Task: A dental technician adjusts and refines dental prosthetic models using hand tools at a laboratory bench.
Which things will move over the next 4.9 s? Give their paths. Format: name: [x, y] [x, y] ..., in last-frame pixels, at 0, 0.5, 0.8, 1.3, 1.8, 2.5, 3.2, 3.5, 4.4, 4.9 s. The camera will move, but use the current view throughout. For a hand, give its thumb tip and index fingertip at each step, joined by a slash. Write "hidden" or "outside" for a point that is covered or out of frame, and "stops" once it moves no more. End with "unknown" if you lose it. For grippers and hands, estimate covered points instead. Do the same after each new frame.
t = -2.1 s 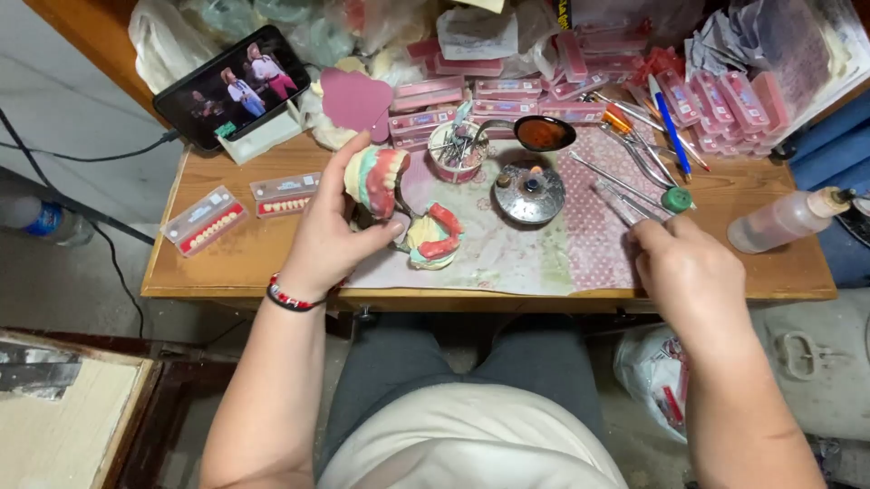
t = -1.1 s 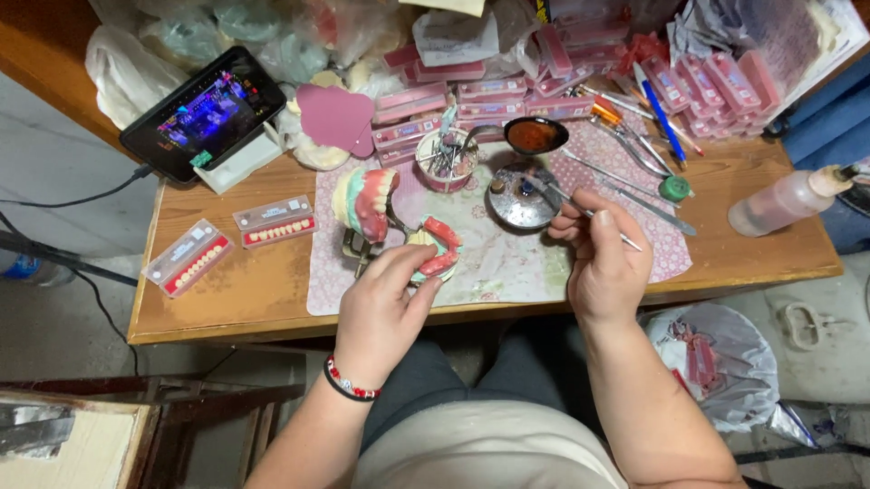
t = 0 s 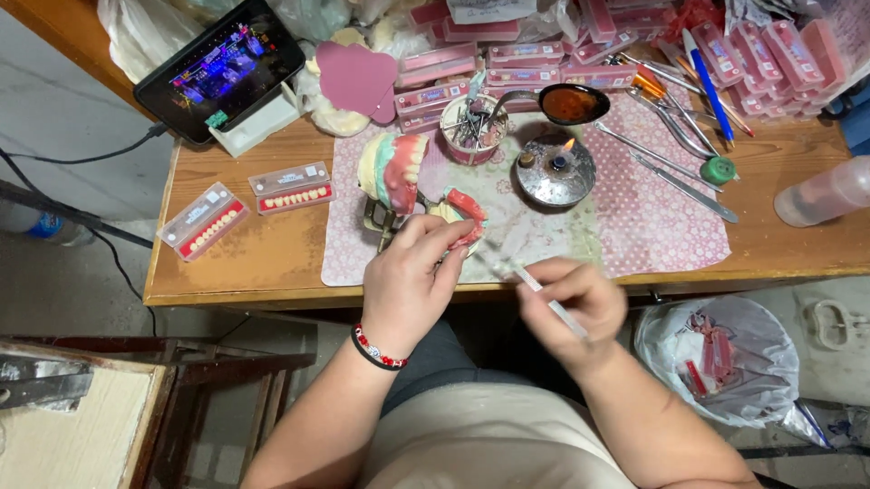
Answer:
metal wax knife: [536, 288] [515, 295] [509, 296] [496, 292] [510, 286] [523, 202] [471, 215] [461, 213] [707, 34] [652, 58]
left hand: [462, 251]/[470, 230] [461, 250]/[469, 228] [461, 251]/[471, 228] [462, 250]/[471, 230] [463, 253]/[472, 233] [457, 257]/[454, 235] [453, 261]/[446, 257] [455, 261]/[448, 257] [458, 257]/[453, 253] [449, 254]/[453, 250]
right hand: [514, 290]/[544, 296] [496, 285]/[516, 305] [492, 286]/[513, 310] [482, 286]/[498, 304] [488, 266]/[517, 294] [477, 236]/[497, 221] [475, 240]/[467, 238] [473, 232]/[455, 222] [629, 82]/[685, 51] [597, 92]/[643, 82]

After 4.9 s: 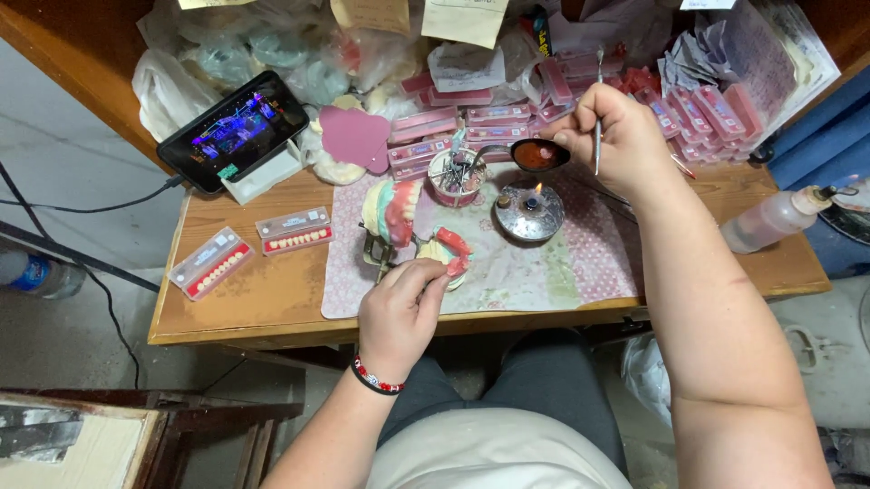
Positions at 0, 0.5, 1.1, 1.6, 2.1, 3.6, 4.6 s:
metal wax knife: [598, 111] [631, 212] [585, 236] [579, 232] [573, 233] stops
left hand: [440, 277]/[443, 273] [420, 291]/[424, 295] [403, 237]/[374, 154] [402, 202]/[365, 158] [381, 206]/[348, 173] [385, 208]/[354, 169] [385, 208]/[353, 167]
right hand: [558, 139]/[593, 130] [561, 228]/[590, 237] [575, 222]/[578, 215] [563, 221]/[569, 215] stops

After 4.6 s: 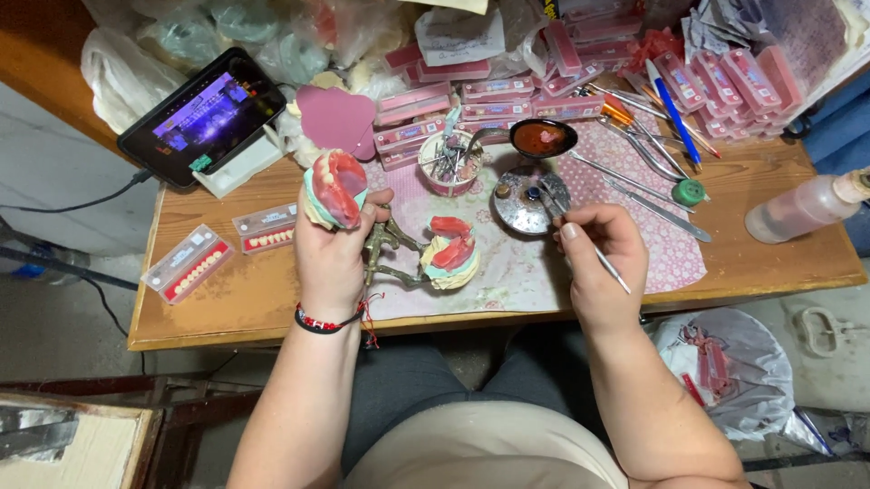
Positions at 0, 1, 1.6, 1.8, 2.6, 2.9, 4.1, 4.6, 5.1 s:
dental articulator with upper and lower denture models: [390, 225] [392, 228] [391, 225] [392, 226] [398, 217] [400, 211] [404, 210] stops
metal wax knife: [585, 239] [514, 300] [514, 295] [515, 295] [618, 196] [626, 224] [603, 227] stops
left hand: [373, 207]/[336, 163] [374, 207]/[335, 158] [372, 204]/[336, 158] [373, 204]/[339, 158] [385, 197]/[366, 149] [388, 192]/[381, 142] [368, 193]/[363, 140] [355, 207]/[380, 145] [375, 212]/[357, 139]
right hand: [568, 224]/[575, 216] [497, 291]/[498, 289] [495, 287]/[493, 283] [497, 285]/[492, 283] [602, 190]/[604, 180] [674, 306]/[620, 184] [606, 229]/[607, 207] stops

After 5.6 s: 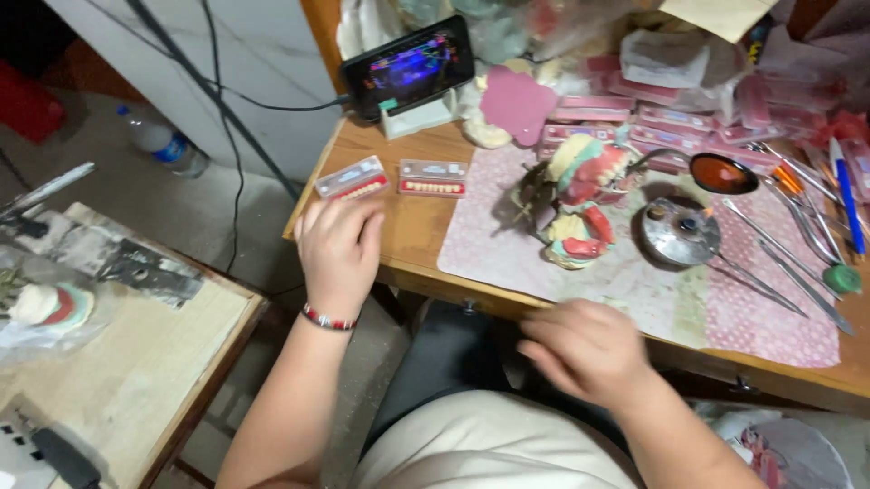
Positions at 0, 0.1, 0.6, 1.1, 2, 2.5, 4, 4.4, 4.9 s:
rotary micromotor handpiece: [57, 451] [57, 451] [57, 451] [57, 451] [57, 451] [57, 451] outside [174, 383] [236, 346]
left hand: [375, 213]/[381, 208] [394, 198]/[399, 191] [423, 203]/[423, 184] [434, 203]/[431, 193] [434, 207]/[431, 192] [434, 202]/[430, 190] [78, 449]/[79, 446] [196, 444]/[199, 431] outside/[54, 468]
right hand: [524, 348]/[527, 331] [459, 307]/[460, 291] [415, 264]/[449, 240] [429, 260]/[452, 238] [430, 256]/[452, 237] [430, 250]/[445, 229] [245, 424]/[237, 415] [178, 386]/[190, 382] [241, 326]/[249, 342]

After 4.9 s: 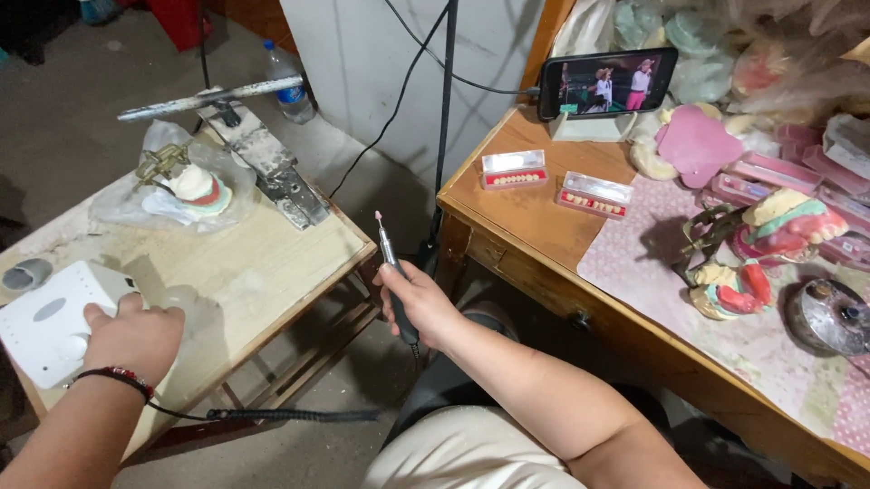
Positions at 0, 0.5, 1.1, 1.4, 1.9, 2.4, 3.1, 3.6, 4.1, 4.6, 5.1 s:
rotary micromotor handpiece: [396, 283] [384, 295] [381, 331] [384, 332] [386, 329] [390, 327] [395, 323] [403, 323] stops
small artificial tooth: hidden [323, 302] [366, 327] [370, 330] [375, 327] [376, 324] [378, 322] [381, 318] stops
left hand: [137, 347]/[165, 336] [324, 305]/[319, 298] [367, 325]/[362, 319] [370, 329]/[367, 325] [375, 326]/[372, 325] [374, 322]/[373, 322] [375, 320]/[373, 318] [384, 320]/[379, 316] stops
right hand: [382, 267]/[379, 284] [371, 311]/[364, 271] [362, 349]/[398, 339] [371, 348]/[401, 340] [371, 344]/[399, 340] [375, 334]/[406, 334] [381, 334]/[412, 327] [389, 325]/[414, 340] [386, 324]/[413, 330] [384, 334]/[414, 329] [386, 335]/[417, 325]

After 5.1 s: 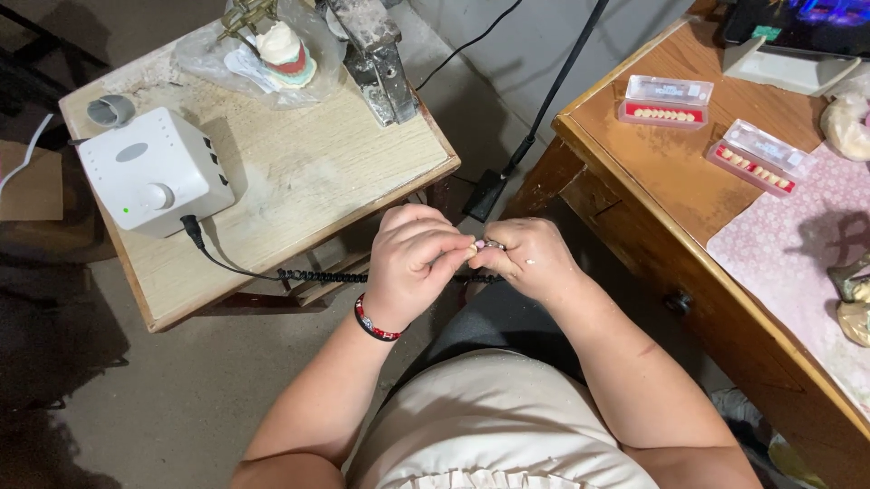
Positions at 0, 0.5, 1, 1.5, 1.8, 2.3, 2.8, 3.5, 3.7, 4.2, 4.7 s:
rotary micromotor handpiece: [506, 251] [506, 252] [507, 253] [507, 255] [508, 255] [506, 251] [507, 254] [514, 253] [511, 253] [508, 241] [509, 223]
small artificial tooth: [473, 247] [472, 248] [474, 244] [475, 245] [474, 244] [472, 246] [475, 249] [479, 249] [476, 248] [456, 252] hidden
left hand: [471, 242]/[473, 242] [471, 243]/[471, 243] [475, 244]/[473, 240] [476, 245]/[473, 242] [473, 242]/[472, 240] [471, 240]/[468, 237] [473, 246]/[473, 245] [474, 242]/[478, 239] [472, 248]/[477, 239] [460, 253]/[456, 243] [202, 208]/[225, 204]
right hand: [465, 259]/[496, 257] [468, 256]/[492, 255] [469, 251]/[492, 264] [471, 252]/[491, 263] [471, 248]/[491, 260] [467, 249]/[495, 253] [468, 256]/[491, 261] [477, 252]/[479, 256] [477, 251]/[475, 257] [482, 265]/[504, 223] [469, 244]/[496, 212]

